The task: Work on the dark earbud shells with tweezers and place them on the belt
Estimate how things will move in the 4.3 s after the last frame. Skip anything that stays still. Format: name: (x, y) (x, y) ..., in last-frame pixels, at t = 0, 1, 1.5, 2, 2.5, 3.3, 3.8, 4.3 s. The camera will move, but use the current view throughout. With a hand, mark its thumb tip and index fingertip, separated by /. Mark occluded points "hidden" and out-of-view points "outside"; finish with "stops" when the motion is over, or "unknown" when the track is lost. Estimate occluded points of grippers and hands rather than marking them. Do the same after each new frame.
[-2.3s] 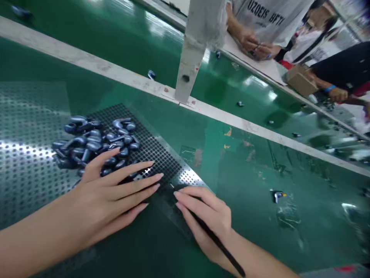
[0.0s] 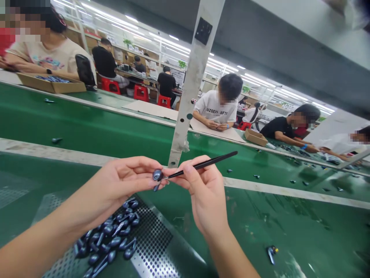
black tweezers: (201, 165) (208, 175) (209, 176) (212, 178) (214, 180) (223, 243) (204, 246) (231, 234)
dark blue earbud shell: (157, 178) (159, 185) (160, 185) (160, 185) (160, 186) stops
left hand: (165, 183)/(164, 171) (163, 191)/(167, 179) (164, 190)/(167, 178) (162, 189)/(168, 178) (165, 191)/(168, 180) (164, 193)/(154, 181) (163, 192)/(154, 178) (165, 194)/(160, 180)
right hand: (182, 160)/(185, 170) (185, 167)/(190, 177) (183, 170)/(192, 178) (186, 173)/(191, 180) (185, 175)/(188, 182) (177, 205)/(171, 213) (165, 219)/(164, 217) (176, 207)/(181, 205)

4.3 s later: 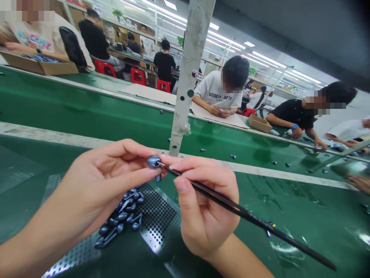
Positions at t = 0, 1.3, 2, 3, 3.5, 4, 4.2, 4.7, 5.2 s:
black tweezers: (237, 210) (241, 214) (248, 209) (248, 216) (217, 201) (202, 233) (196, 243) (197, 253) outside
dark blue earbud shell: (154, 164) (155, 166) (154, 167) (155, 165) (124, 194) (139, 222) hidden hidden hidden
left hand: (164, 172)/(157, 158) (165, 177)/(160, 161) (159, 178)/(156, 162) (164, 172)/(158, 159) (121, 194)/(134, 191) (124, 232)/(149, 222) (140, 246)/(169, 236) (139, 248)/(168, 234) (138, 251)/(167, 236)
right hand: (175, 183)/(180, 180) (171, 186)/(178, 184) (176, 181)/(176, 190) (181, 182)/(178, 188) (185, 199)/(185, 194) (178, 242)/(176, 236) (173, 248)/(169, 243) (176, 254)/(168, 249) (175, 264)/(166, 258)

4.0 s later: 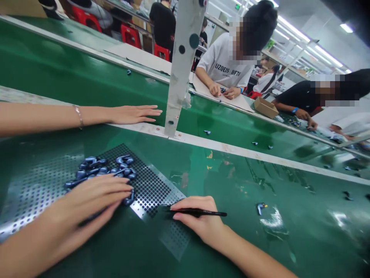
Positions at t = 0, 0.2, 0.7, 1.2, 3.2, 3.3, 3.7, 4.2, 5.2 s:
black tweezers: (195, 212) (189, 220) (189, 229) (181, 258) (203, 204) (209, 196) (215, 179) (219, 168) (208, 99)
dark blue earbud shell: (208, 132) (208, 132) (208, 132) (208, 132) (208, 132) (208, 132) (208, 132) (184, 123) (123, 98)
left hand: (113, 206)/(139, 199) (130, 220)/(160, 213) (130, 221)/(160, 211) (129, 223)/(158, 213) (129, 223)/(159, 214) (127, 210)/(156, 204) (171, 121)/(169, 119) (181, 115)/(180, 117) (132, 97)/(120, 82)
right hand: (170, 218)/(168, 213) (165, 224)/(160, 219) (167, 229)/(159, 224) (166, 238)/(156, 232) (183, 202)/(182, 197) (188, 194)/(190, 190) (202, 173)/(201, 170) (209, 163)/(206, 160) (174, 90)/(175, 91)

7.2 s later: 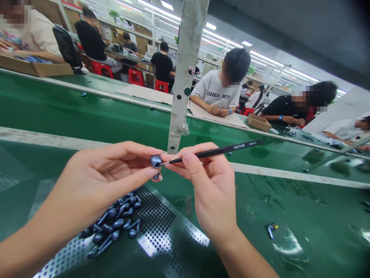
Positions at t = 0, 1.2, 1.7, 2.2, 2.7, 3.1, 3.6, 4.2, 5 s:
black tweezers: (211, 152) (233, 168) (203, 228) (198, 236) (214, 228) (214, 230) (220, 231) (231, 228) (239, 230)
dark blue earbud shell: (156, 163) (155, 164) (151, 166) (147, 166) (146, 168) (146, 168) (150, 169) stops
left hand: (162, 170)/(161, 156) (161, 172)/(158, 160) (158, 171)/(155, 158) (157, 171)/(155, 158) (158, 172)/(158, 160) (158, 172)/(155, 159) (153, 174)/(150, 159) (157, 175)/(152, 161) (158, 176)/(151, 161)
right hand: (180, 146)/(185, 158) (175, 163)/(175, 167) (158, 195)/(142, 195) (157, 199)/(143, 192) (167, 191)/(153, 195) (163, 195)/(150, 197) (162, 192)/(153, 195) (166, 193)/(159, 194) (165, 195)/(157, 197)

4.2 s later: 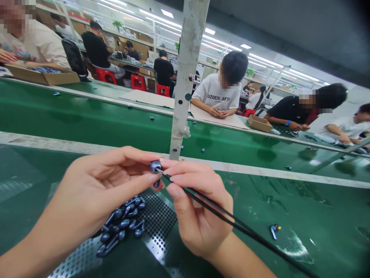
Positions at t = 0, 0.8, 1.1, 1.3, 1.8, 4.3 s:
black tweezers: (228, 219) (236, 220) (236, 220) (238, 221) (241, 219) (199, 249)
left hand: (161, 175)/(157, 162) (162, 176)/(156, 162) (160, 176)/(155, 162) (161, 177)/(156, 163) (161, 175)/(159, 162) (141, 235)/(163, 228)
right hand: (171, 189)/(165, 189) (170, 191)/(163, 192) (169, 192)/(173, 183) (176, 189)/(178, 182) (176, 187)/(173, 184) (174, 256)/(170, 251)

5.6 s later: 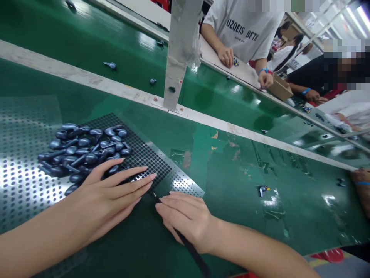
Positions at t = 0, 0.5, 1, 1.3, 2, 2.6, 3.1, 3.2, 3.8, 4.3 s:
black tweezers: (183, 238) (183, 235) (183, 234) (184, 231) (198, 191) (203, 170) (198, 158) (197, 145) hidden hidden
dark blue earbud shell: (153, 81) (153, 81) (153, 81) (153, 81) (153, 81) (153, 81) outside hidden hidden hidden
left hand: (131, 197)/(158, 187) (131, 195)/(161, 185) (132, 199)/(158, 186) (130, 198)/(158, 186) (135, 195)/(163, 184) (121, 67)/(115, 60) (116, 51)/(113, 52) (118, 47)/(116, 53) unknown
right hand: (162, 215)/(153, 210) (163, 215)/(154, 209) (163, 214)/(155, 208) (161, 212)/(155, 207) (172, 198)/(170, 189) (190, 173)/(189, 164) (185, 161)/(186, 158) (184, 145)/(183, 144) unknown

